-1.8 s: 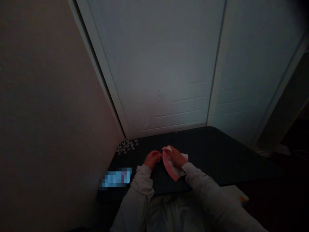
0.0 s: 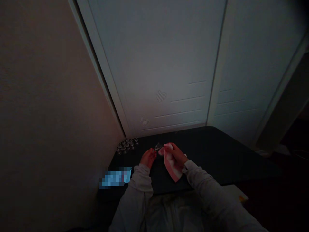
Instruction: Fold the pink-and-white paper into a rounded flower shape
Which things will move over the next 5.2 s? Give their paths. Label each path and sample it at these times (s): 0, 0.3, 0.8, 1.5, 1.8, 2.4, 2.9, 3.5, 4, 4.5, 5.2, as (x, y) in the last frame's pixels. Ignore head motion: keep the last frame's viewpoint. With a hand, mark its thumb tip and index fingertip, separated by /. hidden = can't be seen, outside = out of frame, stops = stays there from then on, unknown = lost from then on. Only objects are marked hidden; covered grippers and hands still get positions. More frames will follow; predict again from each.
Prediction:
small clear stemmed glass: (157, 148) (159, 150) (160, 150) (161, 152) (161, 151) (161, 152) (162, 150) (161, 151) stops
left hand: (152, 149)/(153, 150) (153, 149)/(153, 150) (153, 150)/(154, 150) (154, 151)/(154, 150) (155, 151)/(154, 150) (156, 152)/(154, 150) (155, 151)/(154, 150) (155, 151)/(154, 150) (156, 152)/(154, 150) (157, 153)/(155, 150) (160, 155)/(157, 152)
right hand: (167, 148)/(165, 145) (166, 150)/(165, 148) (169, 146)/(169, 143) (169, 147)/(168, 147) (167, 149)/(166, 147) (166, 150)/(164, 151) (169, 147)/(167, 148) (166, 152)/(163, 152) (166, 153)/(164, 153) stops

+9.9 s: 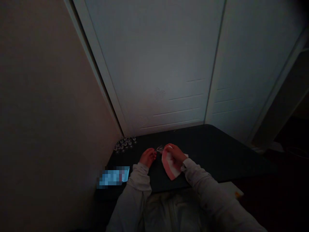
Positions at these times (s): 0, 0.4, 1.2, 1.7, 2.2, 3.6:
small clear stemmed glass: (160, 150) (164, 156) (161, 154) stops
left hand: (154, 150)/(153, 150) (160, 155)/(160, 154) (158, 153)/(158, 151) (159, 153)/(159, 152) (159, 154)/(158, 151) (161, 156)/(160, 151)
right hand: (167, 148)/(164, 149) (168, 144)/(167, 143) (164, 151)/(162, 153) (163, 150)/(165, 154) (164, 151)/(163, 149) (162, 156)/(160, 152)

